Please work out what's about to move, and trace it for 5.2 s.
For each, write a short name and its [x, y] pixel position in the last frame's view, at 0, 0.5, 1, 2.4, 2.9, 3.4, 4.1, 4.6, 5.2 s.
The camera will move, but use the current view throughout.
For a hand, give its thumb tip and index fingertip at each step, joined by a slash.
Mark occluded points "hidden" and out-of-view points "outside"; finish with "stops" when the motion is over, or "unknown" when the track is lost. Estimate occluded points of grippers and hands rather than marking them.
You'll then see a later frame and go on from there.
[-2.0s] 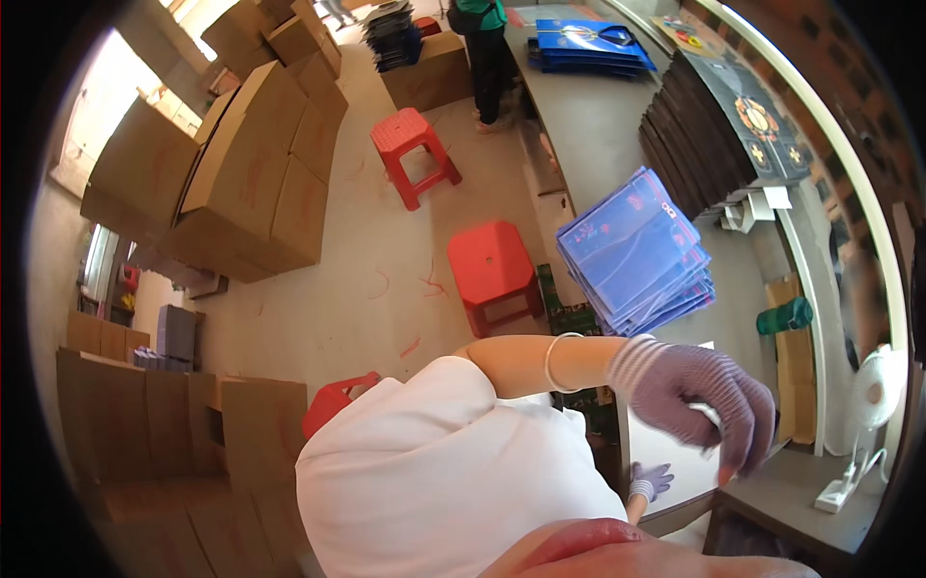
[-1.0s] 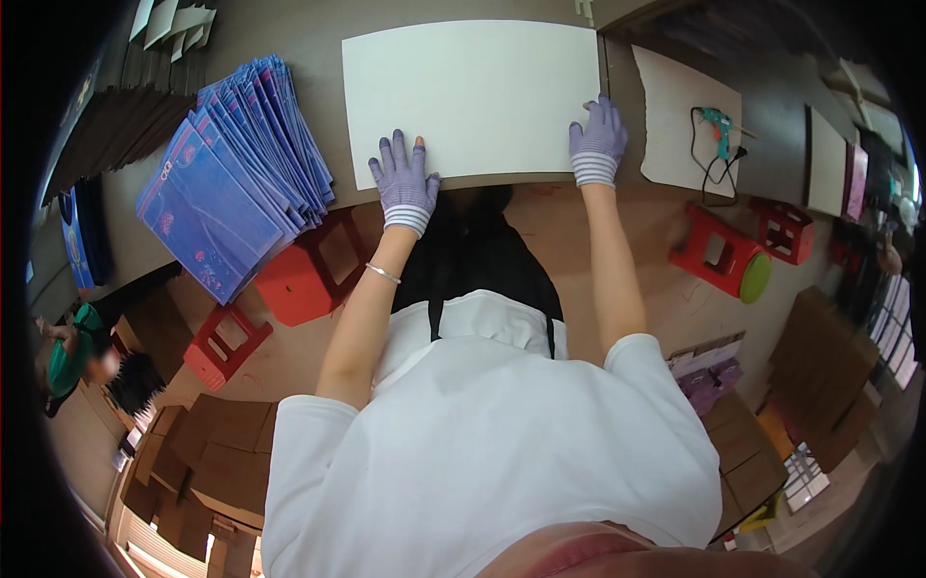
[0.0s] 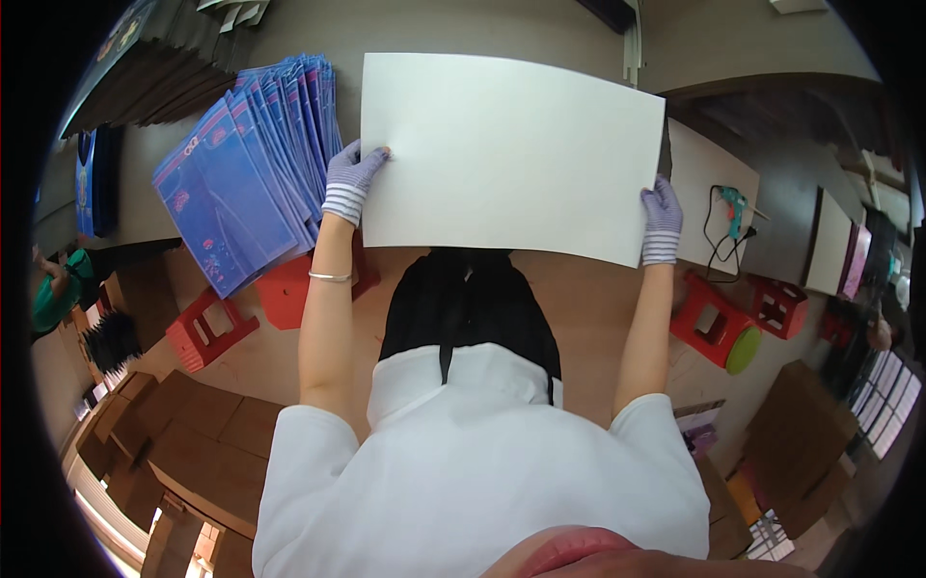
blue jeans-print paper sheet with white back: [512, 156] [508, 153] [497, 152] [499, 152] [497, 156] [495, 154] [440, 145] [246, 178] [296, 163]
left hand: [386, 150]/[382, 145] [445, 170]/[440, 145] [476, 176]/[476, 144] [478, 179]/[476, 145] [480, 181]/[478, 143] [483, 242]/[493, 198] [393, 228]/[386, 219] [256, 238]/[226, 220] [469, 208]/[457, 170]
right hand: [643, 190]/[649, 174] [567, 171]/[583, 139] [521, 153]/[535, 119] [522, 155]/[534, 126] [521, 155]/[532, 123] [505, 230]/[503, 192] [555, 238]/[553, 205] [615, 194]/[645, 182] [606, 190]/[632, 174]

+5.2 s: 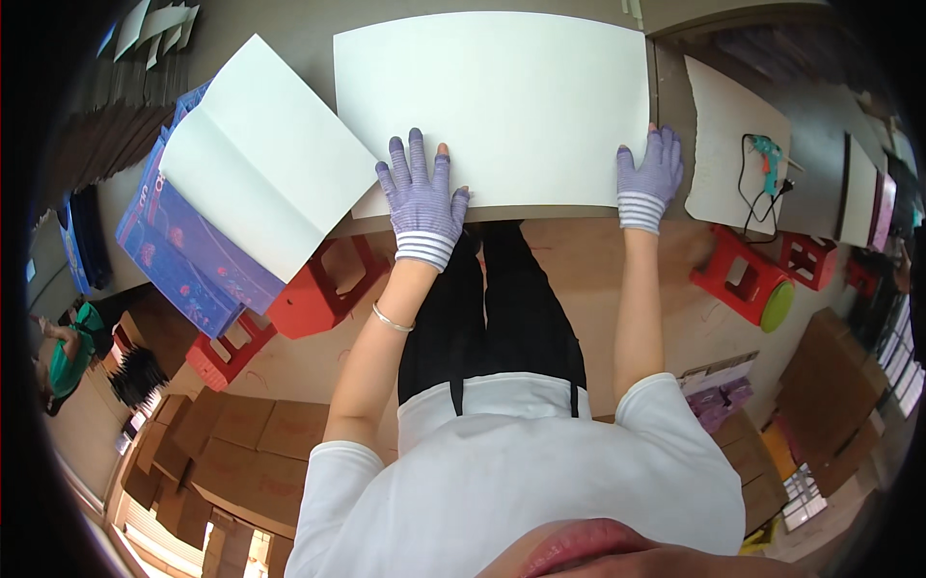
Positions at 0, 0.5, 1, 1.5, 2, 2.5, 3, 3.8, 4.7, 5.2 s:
blue jeans-print paper sheet with white back: [249, 176] [238, 188] [193, 218] [205, 226] [203, 222] stops
blue jeans-print paper sheet with white back: [495, 110] [447, 108] [454, 119] [450, 121] [450, 118] [459, 109] [493, 123] stops
left hand: [461, 189]/[440, 146] [366, 182]/[364, 129] [210, 288]/[204, 290] [270, 252]/[221, 236] [246, 241]/[217, 231] [325, 223]/[297, 186] [358, 138]/[352, 131] [483, 134]/[479, 88] unknown
right hand: [625, 150]/[654, 130] [641, 143]/[653, 132] [648, 145]/[660, 132] [649, 142]/[660, 130] [649, 143]/[659, 131] [656, 150]/[666, 139] [660, 152]/[665, 131] [529, 138]/[540, 85] unknown

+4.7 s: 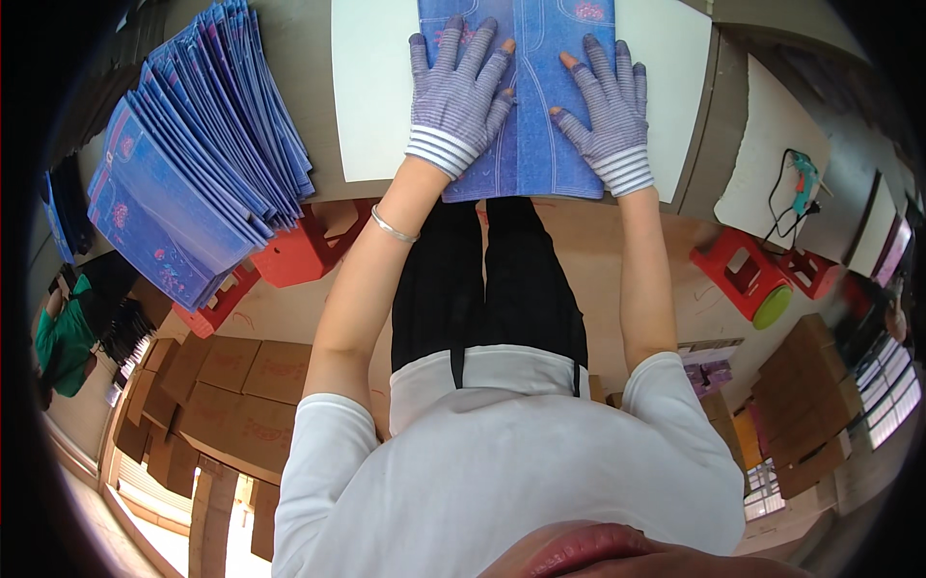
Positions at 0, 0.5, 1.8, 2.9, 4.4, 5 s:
blue jeans-print paper sheet with white back: [522, 81] [522, 83] [520, 76] [164, 200] stops
blue jeans-print paper sheet with white back: [376, 87] [376, 87] [376, 87] [522, 62] [524, 66] [522, 71]

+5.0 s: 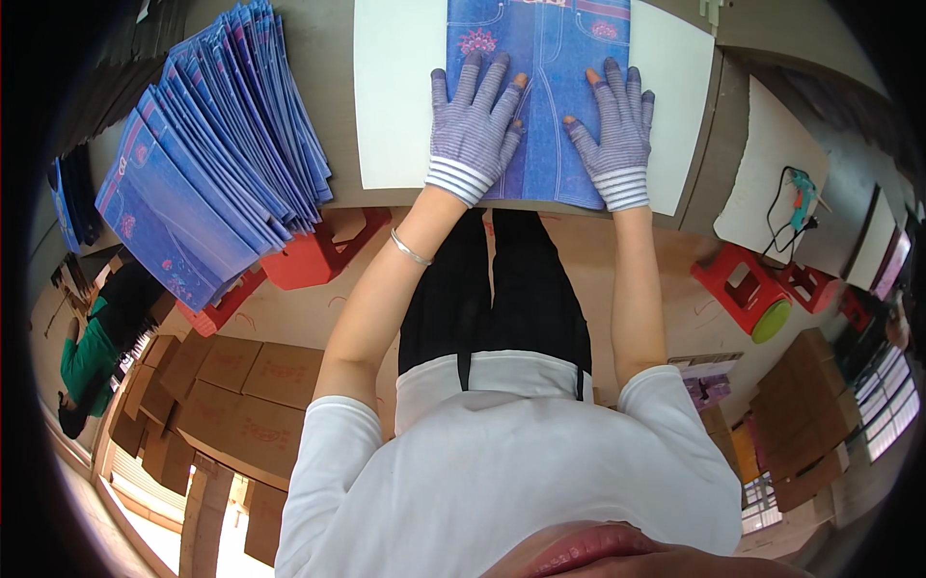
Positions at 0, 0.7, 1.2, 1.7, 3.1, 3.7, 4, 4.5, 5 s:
blue jeans-print paper sheet with white back: [536, 91] [534, 95] [531, 92] [539, 79] [177, 199] stops
blue jeans-print paper sheet with white back: [396, 94] [396, 94] [396, 94] [396, 94] [533, 98] [528, 76] stops

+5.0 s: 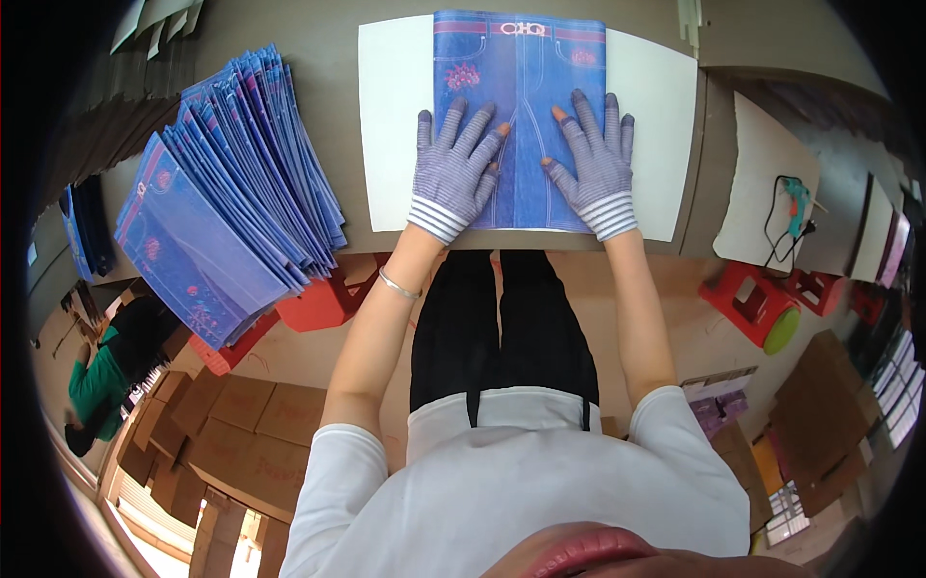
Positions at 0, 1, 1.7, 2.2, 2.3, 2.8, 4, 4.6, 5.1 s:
blue jeans-print paper sheet with white back: [519, 120] [513, 122] [256, 196] [198, 245] stops
blue jeans-print paper sheet with white back: [394, 123] [394, 123] [394, 123] [524, 121] [528, 127] [560, 135] [546, 133] [528, 138] [531, 138]
left hand: [492, 163]/[505, 123] [506, 269]/[514, 215] [263, 287]/[262, 285] [401, 217]/[390, 175] [458, 206]/[447, 165] [408, 165]/[367, 137] [526, 152]/[533, 113] unknown
right hand: [546, 158]/[558, 105] [524, 253]/[527, 206] [674, 202]/[693, 180] [672, 178]/[691, 157] [680, 181]/[689, 164] [698, 207]/[706, 191] [587, 133]/[610, 92] [558, 123]/[576, 80] [558, 122]/[571, 81]

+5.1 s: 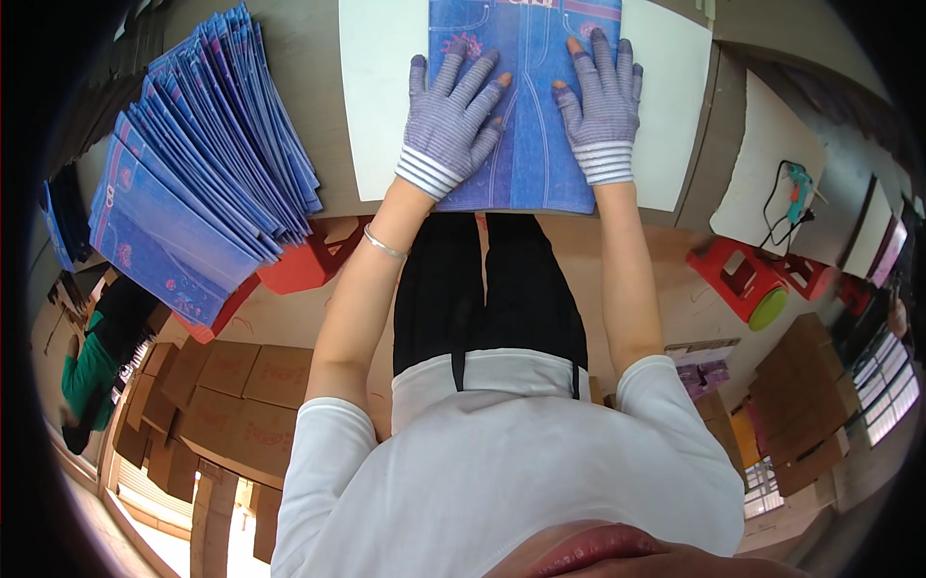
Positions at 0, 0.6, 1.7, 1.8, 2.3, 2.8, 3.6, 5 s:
blue jeans-print paper sheet with white back: [524, 95] [520, 96] [510, 94] [346, 128] [169, 226] stops
blue jeans-print paper sheet with white back: [379, 98] [379, 98] [379, 98] [379, 98] [526, 84] [558, 93] [550, 99] [533, 91]
left hand: [498, 120]/[508, 75] [501, 125]/[511, 74] [441, 202]/[433, 182] [325, 248]/[320, 233] [259, 242]/[226, 216] [399, 134]/[360, 100] [460, 112]/[456, 82] [518, 120]/[536, 77]
right hand: [555, 79]/[572, 38] [553, 80]/[571, 35] [589, 232]/[577, 207] [623, 221]/[622, 192] [644, 133]/[702, 127] [695, 187]/[716, 157] [641, 139]/[660, 88] [570, 98]/[598, 57]

